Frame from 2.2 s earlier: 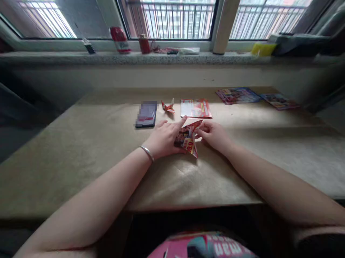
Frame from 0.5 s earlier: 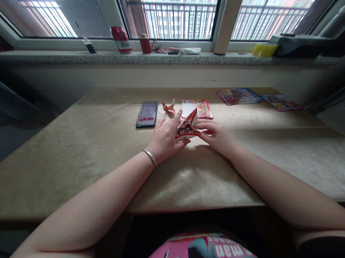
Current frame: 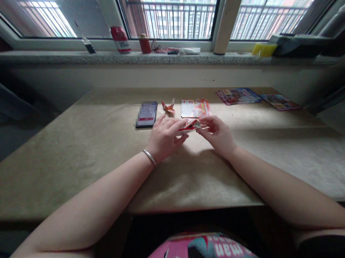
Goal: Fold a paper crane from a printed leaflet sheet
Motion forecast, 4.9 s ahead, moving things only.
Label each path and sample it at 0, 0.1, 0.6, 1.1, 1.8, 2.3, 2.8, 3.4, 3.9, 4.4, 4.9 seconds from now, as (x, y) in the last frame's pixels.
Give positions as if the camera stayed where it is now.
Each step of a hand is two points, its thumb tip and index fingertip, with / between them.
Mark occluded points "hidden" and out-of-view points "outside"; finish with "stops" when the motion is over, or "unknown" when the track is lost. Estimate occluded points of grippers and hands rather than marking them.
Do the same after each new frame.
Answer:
left hand: (186, 134)/(187, 122) (186, 134)/(187, 123) (191, 134)/(190, 124) (189, 134)/(191, 131) (191, 136)/(190, 132) (190, 135)/(189, 131) (188, 134)/(187, 133) (187, 133)/(187, 131) (187, 133)/(186, 132) (187, 132)/(186, 130) (189, 134)/(186, 134)
right hand: (196, 131)/(199, 123) (196, 132)/(197, 125) (197, 131)/(194, 129) (195, 133)/(193, 129) (197, 134)/(194, 133) (195, 134)/(194, 131) (196, 133)/(194, 132) (198, 133)/(196, 130) (199, 133)/(198, 132) (200, 132)/(200, 134) (196, 134)/(197, 133)

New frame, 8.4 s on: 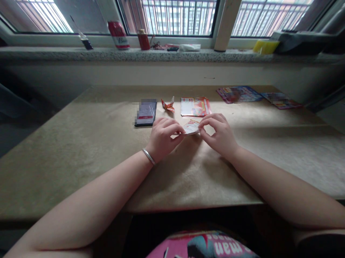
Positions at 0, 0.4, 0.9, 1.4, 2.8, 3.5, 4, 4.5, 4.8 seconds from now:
partly folded colorful leaflet sheet: (191, 128) (190, 127) (192, 130) (191, 129) (191, 134) stops
left hand: (186, 132)/(182, 135) (188, 134)/(184, 135) (187, 135)/(184, 137) (178, 137)/(187, 141) (189, 154)/(193, 143) (190, 152)/(194, 143) (190, 148)/(194, 144) (190, 151)/(194, 143) (187, 150)/(192, 140)
right hand: (202, 129)/(200, 130) (198, 132)/(196, 134) (204, 126)/(201, 123) (203, 123)/(205, 121) (202, 138)/(199, 139) (200, 141)/(196, 142) (196, 134)/(199, 129) (198, 130)/(200, 121) (195, 132)/(200, 129)

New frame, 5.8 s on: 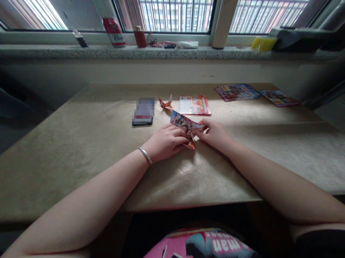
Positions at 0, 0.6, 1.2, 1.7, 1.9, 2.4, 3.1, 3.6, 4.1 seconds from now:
partly folded colorful leaflet sheet: (187, 129) (186, 137) (184, 140) (184, 139) (183, 140) (184, 132) stops
left hand: (188, 147)/(188, 143) (187, 152)/(190, 117) (187, 150)/(188, 118) (188, 153)/(188, 120) (183, 152)/(186, 120) (184, 139)/(186, 122) (184, 132)/(186, 127) (178, 126)/(184, 122) (179, 125)/(183, 124)
right hand: (195, 132)/(196, 131) (192, 137)/(192, 136) (196, 139)/(188, 136) (188, 145)/(183, 135) (188, 145)/(184, 137) (190, 136)/(185, 129) (191, 132)/(190, 128) (193, 129)/(194, 129) (194, 130)/(194, 132)

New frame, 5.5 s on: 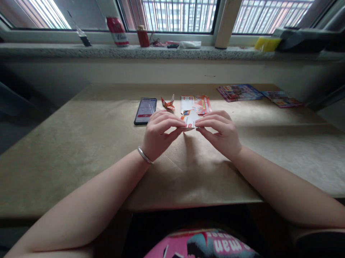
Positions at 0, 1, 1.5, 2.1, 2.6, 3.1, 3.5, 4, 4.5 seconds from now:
right hand: (198, 129)/(195, 128) (197, 131)/(199, 129) (197, 130)/(200, 132) (200, 125)/(200, 126) (201, 124)/(200, 125) (202, 123)/(201, 125) (205, 123)/(202, 126) (205, 122)/(203, 124) (205, 124)/(203, 127)

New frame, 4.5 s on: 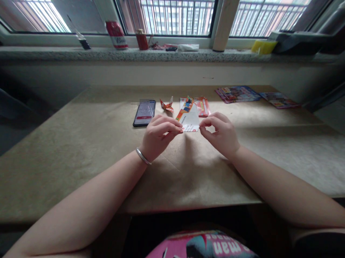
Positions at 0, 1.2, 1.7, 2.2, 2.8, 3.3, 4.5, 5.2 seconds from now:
partly folded colorful leaflet sheet: (189, 118) (186, 114) (190, 122) (193, 133) (192, 137) (191, 138) (190, 137) (188, 141)
left hand: (183, 131)/(180, 134) (177, 124)/(176, 124) (183, 136)/(185, 139) (185, 143)/(198, 136) (187, 152)/(193, 147) (190, 159)/(195, 145) (190, 158)/(196, 145) (187, 145)/(187, 141)
right hand: (203, 126)/(201, 129) (198, 129)/(197, 126) (199, 125)/(203, 121) (201, 123)/(203, 115) (198, 134)/(198, 118) (200, 133)/(201, 120) (197, 129)/(199, 134) (209, 147)/(195, 138)

